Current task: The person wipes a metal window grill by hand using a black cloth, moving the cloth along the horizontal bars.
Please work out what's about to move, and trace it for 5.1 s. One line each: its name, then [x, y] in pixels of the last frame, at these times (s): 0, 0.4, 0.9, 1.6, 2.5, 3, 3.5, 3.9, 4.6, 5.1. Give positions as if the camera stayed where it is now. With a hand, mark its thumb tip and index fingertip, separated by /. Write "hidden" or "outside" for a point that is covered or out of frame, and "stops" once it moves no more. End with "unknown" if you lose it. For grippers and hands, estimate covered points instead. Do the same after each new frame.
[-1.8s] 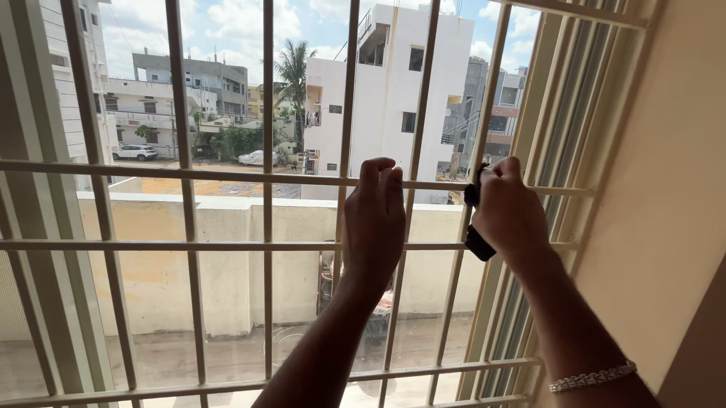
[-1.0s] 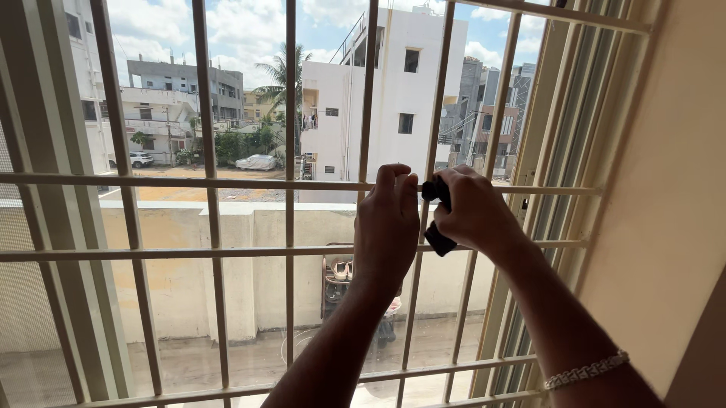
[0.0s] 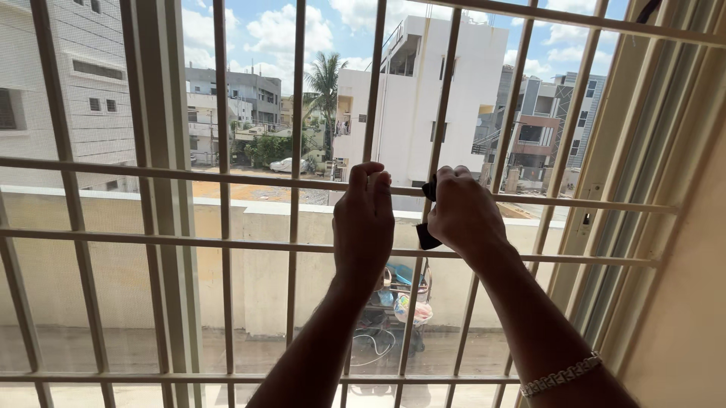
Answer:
black cloth: [429, 204] [439, 197] [398, 177] [375, 203] [359, 181] [331, 195] [329, 196] [334, 197] [337, 193] [346, 195]
left hand: [383, 177]/[379, 171] [382, 180]/[382, 178] [339, 183]/[342, 176] [311, 180]/[313, 175] [281, 174]/[287, 168] [264, 176]/[266, 170] [260, 176]/[266, 172] [262, 178]/[269, 177] [258, 174]/[265, 170] [262, 174]/[270, 175]
right hand: [444, 207]/[447, 186] [450, 201]/[451, 178] [405, 221]/[399, 152] [386, 204]/[377, 178] [367, 187]/[364, 163] [335, 200]/[330, 178] [334, 206]/[336, 179] [336, 203]/[337, 180] [337, 196]/[340, 175] [340, 198]/[341, 176]

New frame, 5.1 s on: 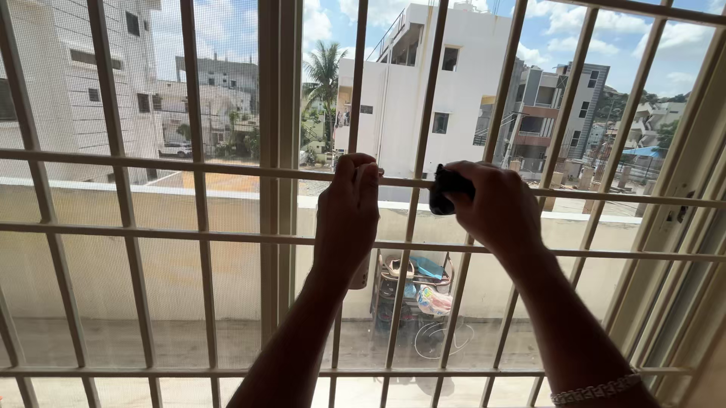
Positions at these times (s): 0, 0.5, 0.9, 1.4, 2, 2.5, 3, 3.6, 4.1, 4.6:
black cloth: [447, 188] [394, 174] [384, 178] [390, 178] [402, 180] [403, 176] [387, 176] [379, 174] [398, 173] [332, 169]
small white spray bottle: [363, 249] [354, 245] [318, 241] [322, 244] [355, 244] [332, 243] [322, 240] [313, 240] [308, 241] [284, 228]
left hand: [372, 167]/[374, 167] [373, 169]/[373, 170] [323, 159]/[325, 156] [329, 161]/[333, 158] [359, 162]/[361, 162] [336, 158]/[339, 159] [327, 155]/[331, 156] [322, 155]/[326, 155] [320, 163]/[325, 164] [268, 149]/[280, 145]
right hand: [440, 191]/[440, 168] [399, 182]/[396, 158] [387, 184]/[386, 158] [393, 185]/[397, 160] [402, 183]/[404, 159] [401, 185]/[404, 152] [384, 179]/[390, 148] [378, 184]/[382, 151] [390, 179]/[396, 152] [334, 178]/[330, 150]

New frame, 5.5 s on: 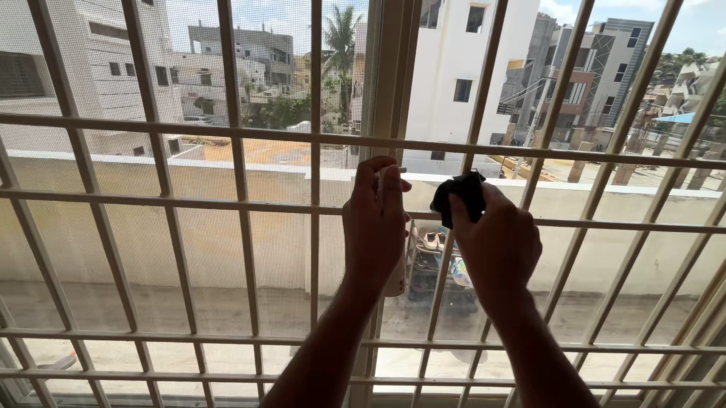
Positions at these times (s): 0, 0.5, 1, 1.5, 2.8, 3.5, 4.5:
black cloth: [458, 197] [435, 215] [419, 160] [440, 196] [396, 213] [406, 213] [427, 206]
small white spray bottle: [396, 247] [376, 247] [356, 241] [355, 245] [354, 249] hidden [354, 201]
left hand: [394, 172]/[397, 167] [364, 169]/[367, 162] [342, 169]/[347, 164] [350, 178]/[356, 171] [358, 181]/[360, 177] [385, 190]/[371, 176] [371, 185]/[360, 173]
right hand: [450, 195]/[472, 186] [434, 210]/[452, 203] [412, 156]/[431, 156] [433, 198]/[449, 185] [394, 215]/[400, 188] [401, 220]/[409, 194] [424, 207]/[426, 184]

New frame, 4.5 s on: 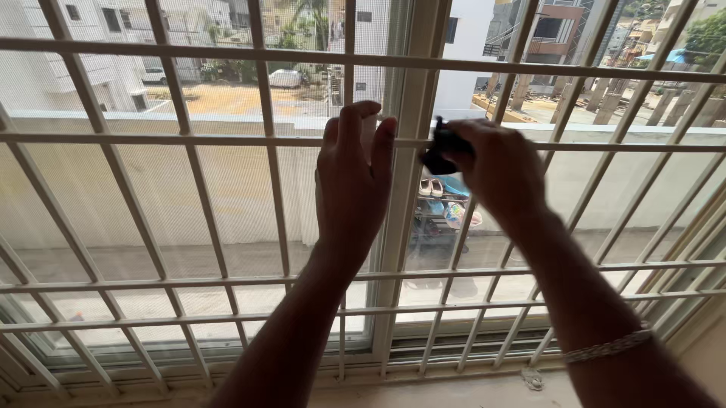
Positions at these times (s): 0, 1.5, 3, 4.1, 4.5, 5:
black cloth: [445, 147] [602, 139] [367, 143] [412, 97] [352, 122] [340, 120]
small white spray bottle: [369, 142] [412, 153] [278, 169] [266, 128] [224, 116] [209, 126]
left hand: [388, 121]/[373, 110] [428, 118]/[419, 112] [284, 124]/[280, 115] [272, 88]/[268, 76] [227, 75]/[230, 66] [209, 84]/[216, 77]
right hand: [442, 149]/[443, 122] [586, 143]/[598, 115] [380, 144]/[382, 121] [400, 108]/[420, 108] [345, 126]/[370, 112] [327, 142]/[345, 114]

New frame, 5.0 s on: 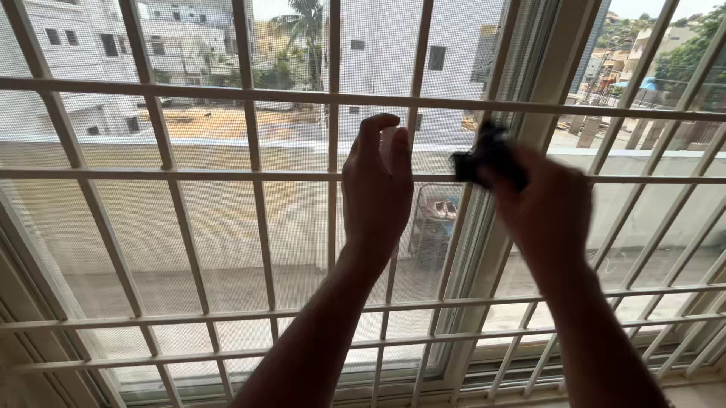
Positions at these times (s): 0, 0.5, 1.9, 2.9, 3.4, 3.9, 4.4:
black cloth: [488, 159] [440, 180] [481, 121] [465, 133] [431, 113] [446, 122] [401, 122]
small white spray bottle: [389, 168] [399, 199] [428, 167] [381, 159] [360, 144] [349, 177] [346, 175]
left hand: [404, 131]/[395, 122] [413, 136]/[405, 128] [445, 90]/[437, 85] [398, 106]/[389, 93] [379, 102]/[371, 94] [359, 101]/[359, 99] [347, 91]/[346, 91]
right hand: [475, 179]/[491, 154] [439, 187]/[442, 163] [479, 126]/[489, 106] [462, 138]/[485, 138] [439, 112]/[441, 84] [463, 130]/[455, 84] [407, 131]/[417, 93]

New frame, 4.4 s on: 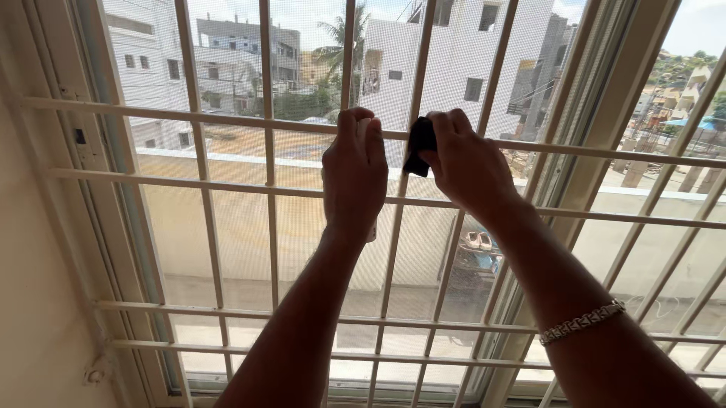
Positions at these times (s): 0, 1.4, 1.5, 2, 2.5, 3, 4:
black cloth: [420, 146] [351, 189] [346, 186] [386, 190] [352, 193] [304, 198] [322, 193]
small white spray bottle: [370, 190] [313, 204] [313, 212] [282, 206] [270, 181] [272, 191] [268, 206]
left hand: [373, 121]/[371, 120] [317, 146]/[317, 143] [315, 157]/[316, 153] [280, 151]/[281, 144] [263, 114]/[270, 108] [275, 121]/[281, 117] [278, 155]/[278, 149]
right hand: [425, 154]/[435, 121] [366, 199]/[360, 170] [356, 204]/[347, 178] [398, 195]/[393, 173] [366, 198]/[363, 179] [327, 196]/[314, 176] [334, 193]/[332, 172]

